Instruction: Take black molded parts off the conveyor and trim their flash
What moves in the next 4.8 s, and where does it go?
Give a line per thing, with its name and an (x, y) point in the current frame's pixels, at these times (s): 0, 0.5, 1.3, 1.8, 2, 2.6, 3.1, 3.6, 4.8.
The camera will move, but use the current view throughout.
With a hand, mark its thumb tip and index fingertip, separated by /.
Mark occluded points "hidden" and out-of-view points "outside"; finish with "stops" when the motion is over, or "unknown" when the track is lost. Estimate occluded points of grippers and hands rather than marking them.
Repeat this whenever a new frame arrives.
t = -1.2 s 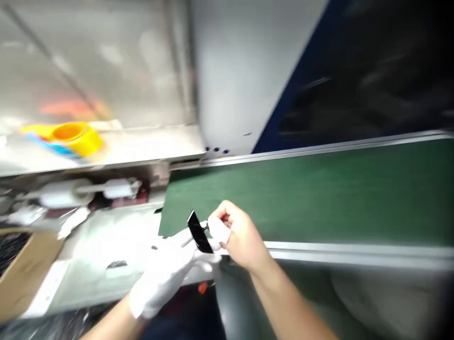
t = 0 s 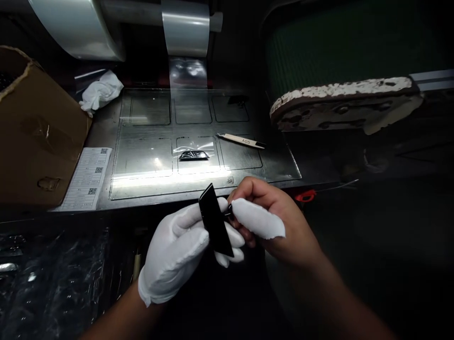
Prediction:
glossy black molded part: (216, 221) (215, 222) (213, 224) (215, 217) (216, 214) (218, 214) (220, 231) (222, 238) outside
small black plastic sprue: (228, 212) (228, 222) (227, 222) (229, 216) (230, 213) (230, 210) (227, 227) (231, 228) hidden
left hand: (211, 227)/(228, 205) (215, 189)/(210, 171) (211, 198)/(202, 172) (186, 186)/(186, 177) (199, 201)/(202, 199) (208, 215)/(215, 219) (201, 222)/(226, 220) (217, 225)/(237, 230) outside/(35, 225)
right hand: (225, 212)/(236, 211) (226, 235)/(237, 222) (231, 232)/(233, 221) (231, 224)/(236, 214) (234, 221)/(238, 212) (228, 211)/(236, 207) (235, 240)/(227, 240) (253, 234)/(237, 250) (0, 244)/(39, 240)

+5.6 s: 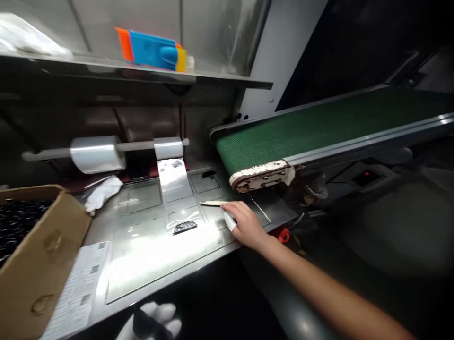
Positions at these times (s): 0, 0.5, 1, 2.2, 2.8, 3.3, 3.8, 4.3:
glossy black molded part: (129, 316) (185, 281) (175, 318) (191, 305) (204, 296) (200, 303) (180, 298) (173, 294)
beige trimming knife: (219, 204) (222, 221) (196, 294) (205, 301) (210, 269) (202, 274) (207, 279) (198, 289)
right hand: (233, 222)/(219, 210) (222, 227)/(212, 219) outside/(190, 314) outside/(205, 312) (228, 256)/(202, 261) (221, 259)/(204, 267) (223, 268)/(211, 273) (215, 278)/(206, 285)

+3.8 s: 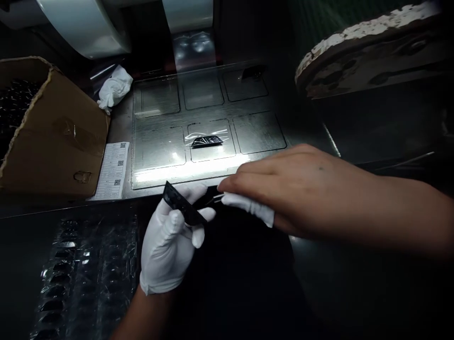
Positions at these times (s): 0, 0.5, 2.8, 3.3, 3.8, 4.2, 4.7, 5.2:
glossy black molded part: (183, 205) (175, 200) hidden hidden (244, 217) (194, 189) (204, 128) (207, 146)
beige trimming knife: (221, 197) (209, 203) (290, 119) stops
left hand: (182, 205)/(188, 188) (176, 200)/(176, 185) unknown
right hand: (246, 192)/(228, 193) (232, 198)/(219, 202) unknown

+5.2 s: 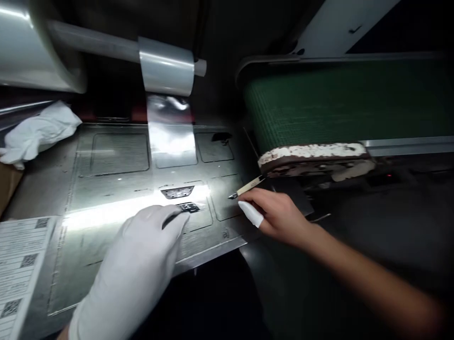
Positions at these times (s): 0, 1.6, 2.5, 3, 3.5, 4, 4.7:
glossy black molded part: (177, 192) (177, 192) (177, 192) (177, 192) (177, 192) (191, 219) (197, 215)
film-wrapped black molded part: (184, 208) (190, 239) outside outside outside hidden hidden
beige trimming knife: (249, 186) (246, 211) hidden hidden (244, 195) stops
clear protective film strip: (172, 137) (172, 137) (172, 137) (172, 137) (172, 137) (177, 159) (175, 142)
left hand: (178, 234)/(190, 223) (167, 235)/(170, 229) outside outside outside (191, 236)/(191, 231) (188, 222)/(200, 219)
right hand: (249, 208)/(235, 198) (270, 211)/(250, 207) outside outside (182, 316)/(174, 302) (216, 288)/(205, 281) (234, 262)/(227, 260)

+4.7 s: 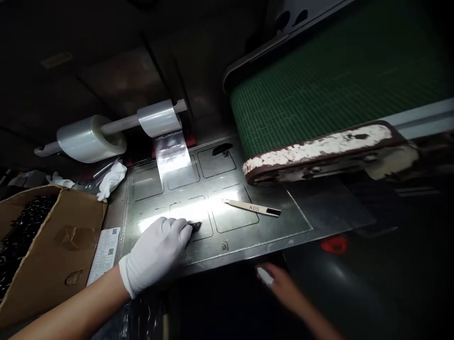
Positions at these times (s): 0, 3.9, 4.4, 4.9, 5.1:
glossy black molded part: (192, 227) hidden (188, 213) stops
glossy black molded part: hidden (244, 188) (173, 297) outside outside
left hand: (181, 233)/(195, 230) (213, 204)/(209, 165) unknown
right hand: (261, 275)/(255, 271) (283, 192)/(270, 217) unknown

